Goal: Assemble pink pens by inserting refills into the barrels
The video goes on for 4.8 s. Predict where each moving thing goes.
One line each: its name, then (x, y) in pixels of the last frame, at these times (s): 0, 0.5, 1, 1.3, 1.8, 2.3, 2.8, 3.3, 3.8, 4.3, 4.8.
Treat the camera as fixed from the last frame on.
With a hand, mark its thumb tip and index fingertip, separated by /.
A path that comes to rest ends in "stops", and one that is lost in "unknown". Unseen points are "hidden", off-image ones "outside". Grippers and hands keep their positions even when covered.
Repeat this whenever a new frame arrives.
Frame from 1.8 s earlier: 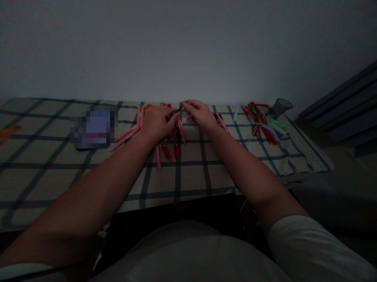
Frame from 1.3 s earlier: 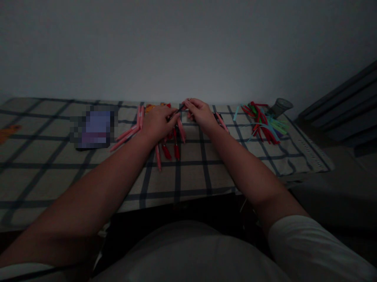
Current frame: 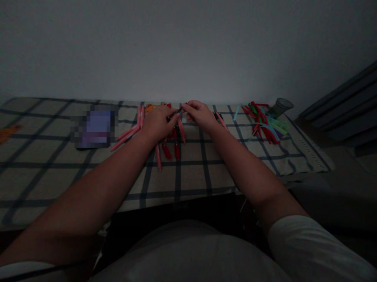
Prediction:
right hand: (174, 100)/(183, 110) (174, 99)/(184, 111) (175, 101)/(183, 109) (175, 102)/(184, 111) (175, 103)/(183, 112) (175, 101)/(182, 109) (174, 102)/(182, 111) (173, 104)/(180, 112) (181, 108)/(179, 107) (192, 114)/(191, 115) (192, 119)/(190, 117)

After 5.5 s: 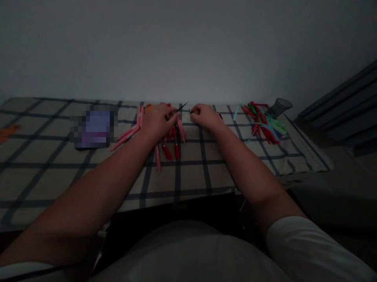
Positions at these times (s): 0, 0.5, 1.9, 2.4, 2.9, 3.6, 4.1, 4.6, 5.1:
black pen grip section: (194, 112) (193, 110) (195, 99) (196, 97) (193, 99) (190, 100) (186, 104) (184, 106) (183, 107)
right hand: (193, 115)/(190, 113) (193, 107)/(193, 107) (190, 90)/(194, 99) (193, 88)/(196, 98) (189, 92)/(193, 100) (184, 94)/(192, 102) (182, 102)/(188, 103) (181, 104)/(187, 104) (179, 105)/(185, 106)

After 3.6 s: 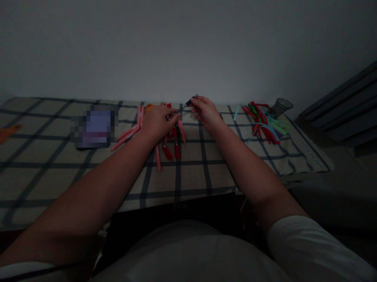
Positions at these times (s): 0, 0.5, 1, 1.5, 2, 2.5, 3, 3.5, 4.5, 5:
black pen grip section: (191, 100) (186, 104) (184, 106) (183, 107) (183, 108) (183, 108) (183, 110) (183, 111) (182, 105) (182, 106)
right hand: (185, 94)/(192, 102) (182, 102)/(189, 103) (181, 104)/(187, 104) (179, 105)/(186, 106) (177, 105)/(186, 108) (177, 104)/(188, 109) (179, 105)/(189, 108) (178, 104)/(189, 111) (181, 100)/(184, 102) (181, 99)/(187, 105)

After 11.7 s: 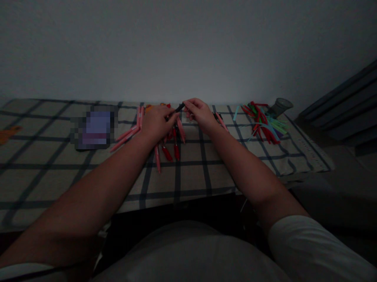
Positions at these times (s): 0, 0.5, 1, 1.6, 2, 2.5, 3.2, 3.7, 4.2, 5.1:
right hand: (178, 98)/(185, 106) (179, 99)/(180, 101) (178, 99)/(182, 105) (179, 95)/(188, 107) (181, 98)/(192, 110) (179, 100)/(193, 113) stops

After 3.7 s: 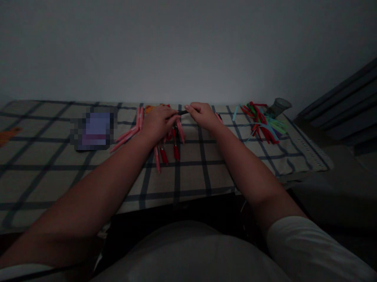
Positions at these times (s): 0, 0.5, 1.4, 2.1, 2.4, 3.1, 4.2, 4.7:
right hand: (177, 103)/(193, 114) (178, 104)/(193, 116) (178, 103)/(193, 114) (180, 98)/(191, 115) (178, 98)/(193, 113) (176, 95)/(189, 117) (175, 98)/(189, 117) (181, 93)/(191, 112)

